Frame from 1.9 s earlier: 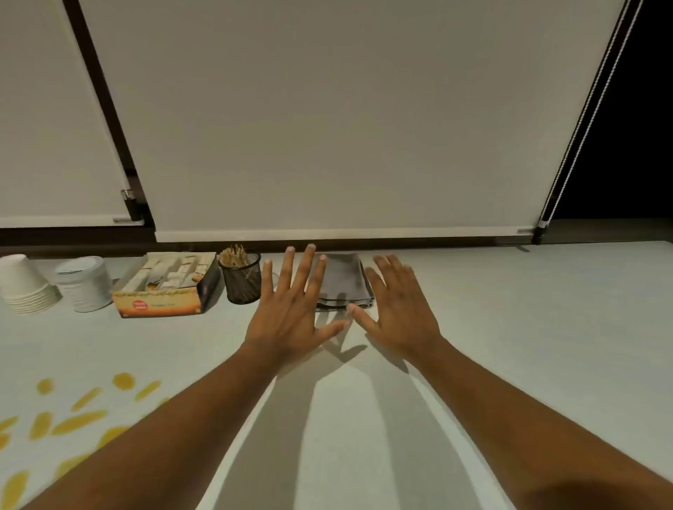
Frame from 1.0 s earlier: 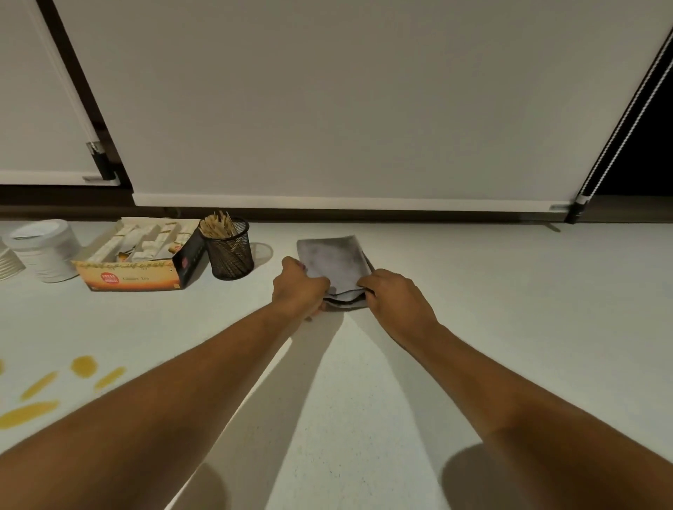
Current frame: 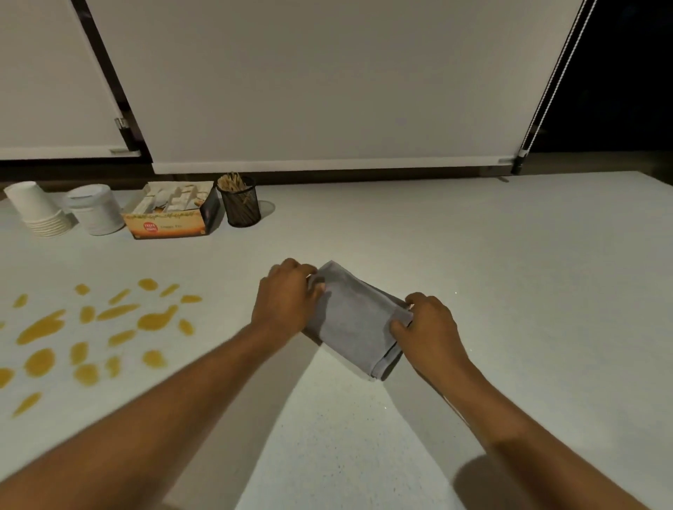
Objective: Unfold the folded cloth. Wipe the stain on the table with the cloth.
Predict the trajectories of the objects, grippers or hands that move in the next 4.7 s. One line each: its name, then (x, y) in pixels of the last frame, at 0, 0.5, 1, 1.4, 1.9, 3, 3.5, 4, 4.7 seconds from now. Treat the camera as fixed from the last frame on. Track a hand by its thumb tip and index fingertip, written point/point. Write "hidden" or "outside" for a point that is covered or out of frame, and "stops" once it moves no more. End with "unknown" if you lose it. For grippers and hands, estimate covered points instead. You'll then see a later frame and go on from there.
grey cloth: (355, 320) (345, 311) (337, 264) (319, 314) (318, 358) (262, 338) (86, 415) (59, 346) (131, 300)
left hand: (321, 280)/(313, 271) (319, 269)/(324, 266) (261, 214)/(275, 201) (258, 237)/(262, 236) (245, 389)/(262, 378) (175, 345)/(193, 312) (104, 283)/(144, 263) outside outside
right hand: (398, 317)/(405, 309) (396, 323)/(401, 309) (421, 234)/(412, 214) (360, 232)/(362, 234) (391, 387)/(369, 372) (300, 286)/(290, 303) unknown

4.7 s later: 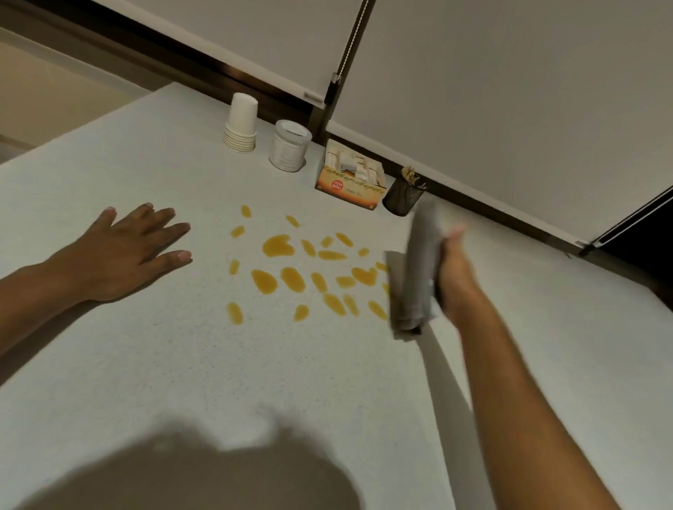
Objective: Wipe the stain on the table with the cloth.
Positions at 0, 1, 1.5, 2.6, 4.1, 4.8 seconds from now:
grey cloth: (419, 268) (377, 312) (377, 271) (346, 376) (311, 283) (320, 263)
left hand: (182, 255)/(184, 224) (183, 254)/(186, 219) (185, 253)/(183, 220) (183, 248)/(179, 217) (127, 240)/(140, 207) (122, 235)/(137, 205)
right hand: (456, 225)/(414, 235) (349, 296)/(355, 271) (355, 251)/(364, 236) (309, 352)/(307, 313) (283, 255)/(294, 238) (297, 235)/(308, 222)

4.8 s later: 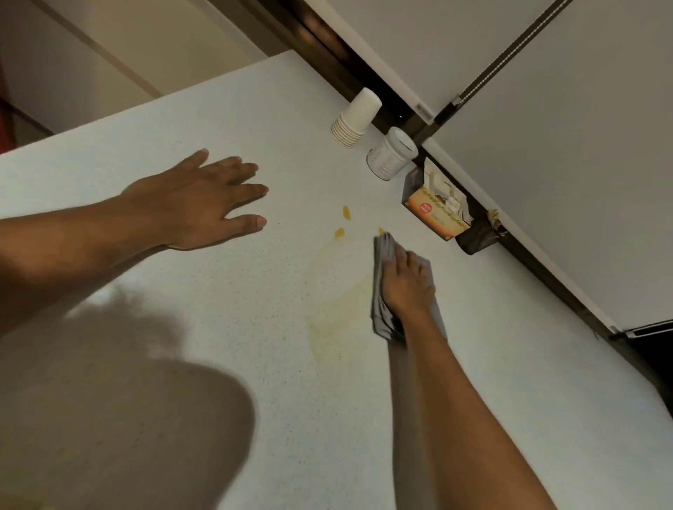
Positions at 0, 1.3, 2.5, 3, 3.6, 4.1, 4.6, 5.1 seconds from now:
grey cloth: (406, 288) (406, 271) (332, 304) (363, 254) (337, 287) (364, 417) (340, 352) (376, 237)
left hand: (264, 217)/(266, 182) (259, 209)/(263, 179) (258, 196)/(257, 172) (257, 198)/(254, 175) (255, 197)/(255, 171) (251, 200)/(250, 175) (253, 203)/(252, 173) (238, 192)/(236, 165)
right hand: (395, 256)/(403, 243) (390, 239)/(391, 223) (294, 281)/(291, 245) (338, 227)/(345, 208) (310, 251)/(315, 226) (333, 382)/(326, 338) (300, 324)/(297, 284) (356, 207)/(358, 193)

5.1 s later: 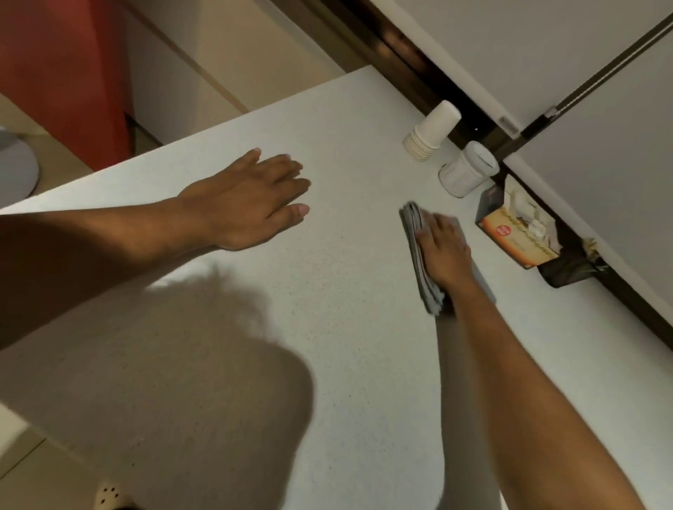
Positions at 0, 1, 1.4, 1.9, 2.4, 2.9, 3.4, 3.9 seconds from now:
grey cloth: (442, 259) (409, 231) (342, 323) (415, 256) (377, 454) (422, 295) (392, 331) (393, 348)
right hand: (423, 226)/(425, 210) (391, 201)/(394, 187) (300, 292)/(304, 252) (399, 225)/(406, 209) (333, 428)/(335, 367) (392, 249)/(400, 232) (358, 290)/(362, 264) (356, 313)/(358, 278)

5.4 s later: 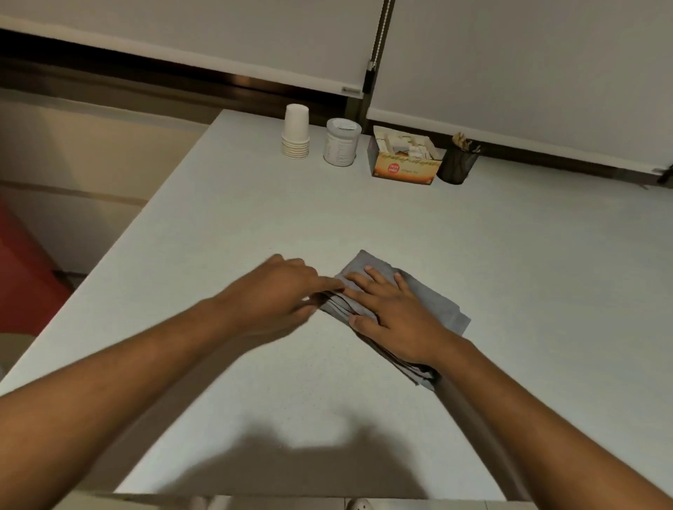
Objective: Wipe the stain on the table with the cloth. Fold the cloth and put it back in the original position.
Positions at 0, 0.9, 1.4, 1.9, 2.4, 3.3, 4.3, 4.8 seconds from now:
grey cloth: (393, 315) (402, 301) (452, 220) (496, 250) (500, 302) (450, 271) (471, 277) (542, 265)
left hand: (321, 300)/(345, 277) (390, 220)/(404, 214) (421, 112)/(431, 106) (431, 255)/(450, 248) (447, 326)/(470, 321) (409, 235)/(401, 221) (477, 269)/(470, 272) (557, 228)/(541, 236)
right hand: (352, 311)/(340, 279) (426, 299)/(426, 262) (511, 152)/(509, 152) (543, 285)/(541, 270) (544, 369)/(536, 356) (483, 248)/(490, 238) (490, 293)/(491, 312) (576, 245)/(534, 253)

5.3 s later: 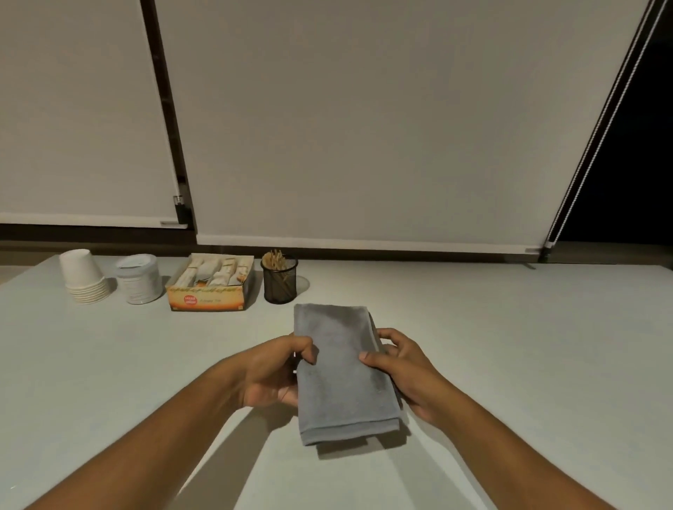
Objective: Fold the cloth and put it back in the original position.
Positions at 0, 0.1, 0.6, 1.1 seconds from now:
grey cloth: (343, 372) (352, 352) (361, 290) (362, 291)
left hand: (315, 362)/(324, 354) (328, 344)/(332, 331) (348, 285)/(344, 275) (339, 282)/(332, 269)
right hand: (359, 352)/(365, 335) (367, 335)/(372, 320) (373, 284)/(382, 274) (375, 286)/(389, 285)

